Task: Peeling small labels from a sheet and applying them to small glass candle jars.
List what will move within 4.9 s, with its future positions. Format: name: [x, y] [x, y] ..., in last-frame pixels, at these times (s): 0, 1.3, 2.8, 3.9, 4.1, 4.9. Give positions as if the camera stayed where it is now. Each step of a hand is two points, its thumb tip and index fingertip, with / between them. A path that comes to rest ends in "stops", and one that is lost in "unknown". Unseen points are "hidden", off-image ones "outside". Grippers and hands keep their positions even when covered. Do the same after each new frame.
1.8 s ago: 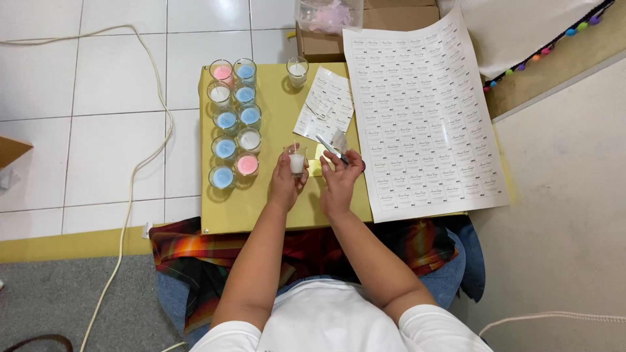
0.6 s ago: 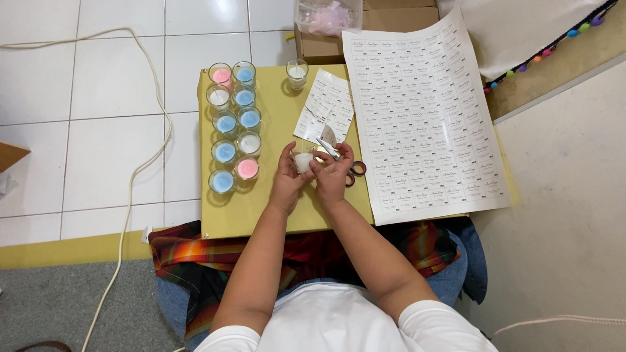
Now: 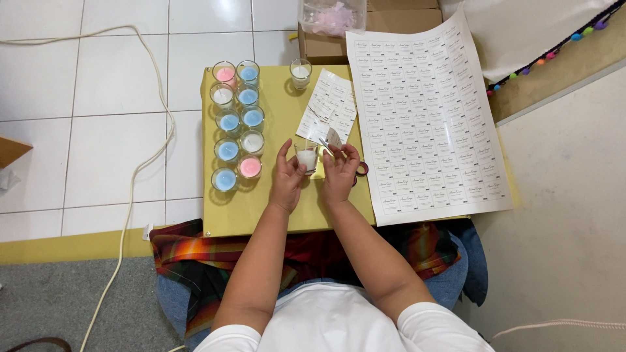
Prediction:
small clear printed label: [334, 138] [329, 157] [316, 158] stops
left hand: [306, 165]/[290, 140] [303, 164]/[298, 145] [306, 162]/[303, 147] stops
right hand: [325, 155]/[347, 146] [340, 152]/[343, 148] [317, 159]/[340, 145] stops

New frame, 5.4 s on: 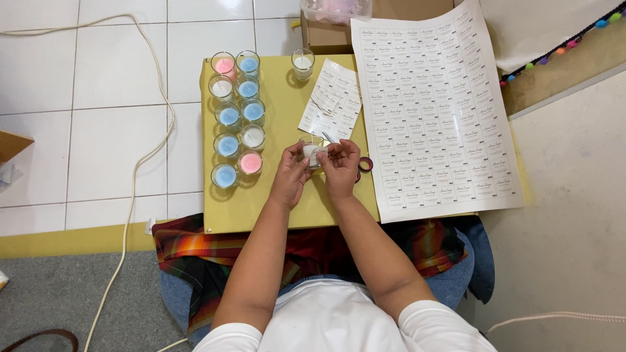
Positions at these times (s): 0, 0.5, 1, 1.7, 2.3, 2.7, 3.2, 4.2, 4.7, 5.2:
right hand: [317, 153]/[341, 141] [315, 153]/[341, 140] [324, 151]/[322, 135] [310, 155]/[320, 139] [316, 152]/[325, 145] [317, 152]/[319, 155] [317, 151]/[321, 154] [315, 152]/[322, 155] [320, 156]/[331, 134] [302, 160]/[316, 138]

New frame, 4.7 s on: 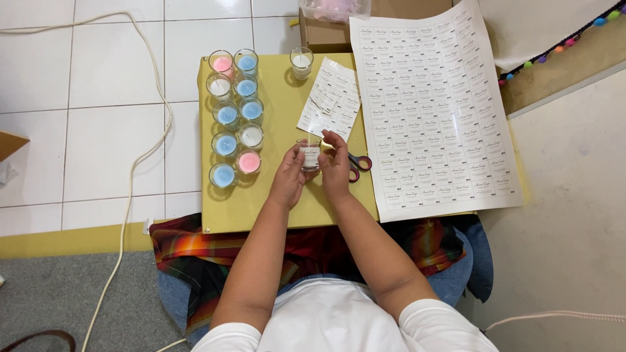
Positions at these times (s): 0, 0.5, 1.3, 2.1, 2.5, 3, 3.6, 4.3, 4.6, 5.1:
right hand: [320, 155]/[330, 133] [302, 160]/[316, 137] [306, 157]/[314, 138] [310, 156]/[311, 137] [300, 167]/[311, 134] [306, 158]/[313, 135] [312, 157]/[318, 135] [309, 159]/[316, 135] [302, 165]/[310, 138] [303, 165]/[310, 141]

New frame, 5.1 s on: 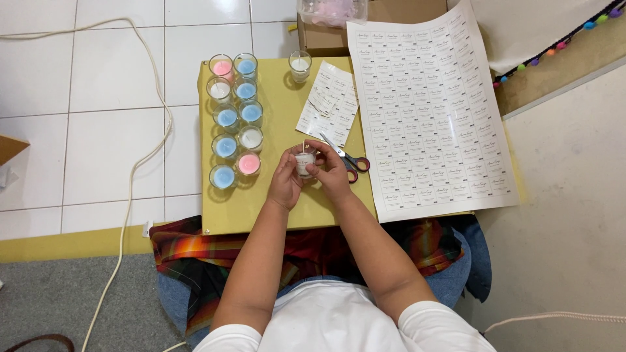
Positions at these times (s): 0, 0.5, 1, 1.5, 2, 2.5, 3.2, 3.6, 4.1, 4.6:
left hand: [292, 153]/[300, 148] [294, 154]/[302, 146] [298, 157]/[306, 143] [307, 161]/[307, 143] [299, 157]/[304, 142] [317, 172]/[308, 143] [310, 163]/[306, 143] [310, 162]/[305, 143] [300, 155]/[304, 145] [308, 163]/[293, 146]
right hand: [302, 167]/[309, 143] [305, 164]/[312, 142] [313, 159]/[318, 139] [311, 160]/[317, 139] [309, 164]/[314, 137] [329, 150]/[320, 142] [318, 160]/[321, 143] [308, 165]/[319, 142] [313, 159]/[314, 140] [308, 162]/[313, 147]

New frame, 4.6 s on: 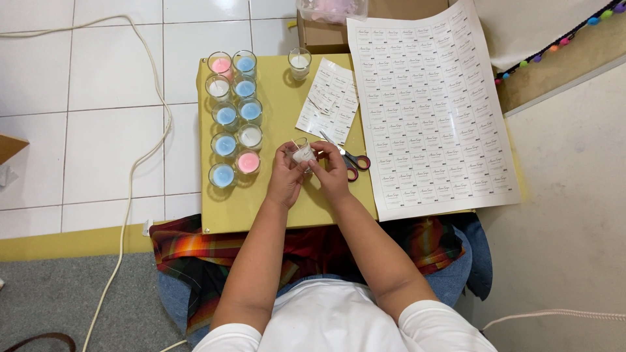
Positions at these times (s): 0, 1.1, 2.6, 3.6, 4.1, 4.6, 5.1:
left hand: [307, 161]/[292, 144] [286, 150]/[297, 143] [291, 151]/[300, 150] [294, 156]/[299, 145] [307, 168]/[300, 143] [301, 165]/[299, 143] [301, 163]/[299, 145]
right hand: [308, 160]/[312, 145] [326, 151]/[319, 145] [304, 182]/[315, 139] [305, 186]/[319, 140] [303, 177]/[319, 139] stops

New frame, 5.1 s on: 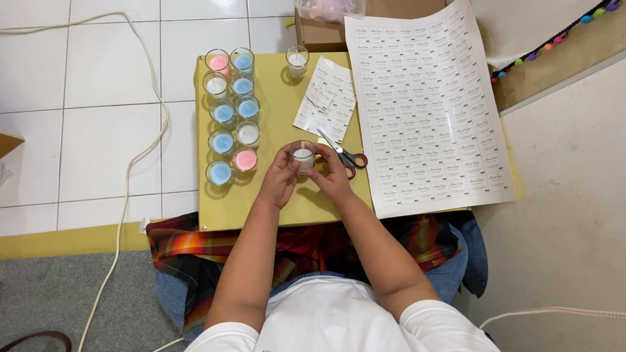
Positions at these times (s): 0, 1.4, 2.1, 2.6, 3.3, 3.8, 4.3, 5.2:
left hand: [299, 160]/[297, 143] [298, 158]/[297, 144] [303, 161]/[296, 144] [304, 164]/[295, 145] [291, 154]/[297, 146] [302, 161]/[301, 150] [308, 168]/[303, 144] [310, 168]/[301, 149]
right hand: [302, 172]/[313, 142] [305, 172]/[314, 143] [310, 173]/[314, 143] [311, 173]/[314, 144] [333, 153]/[319, 155] [312, 163]/[315, 144] [314, 162]/[315, 145] [304, 171]/[316, 138]

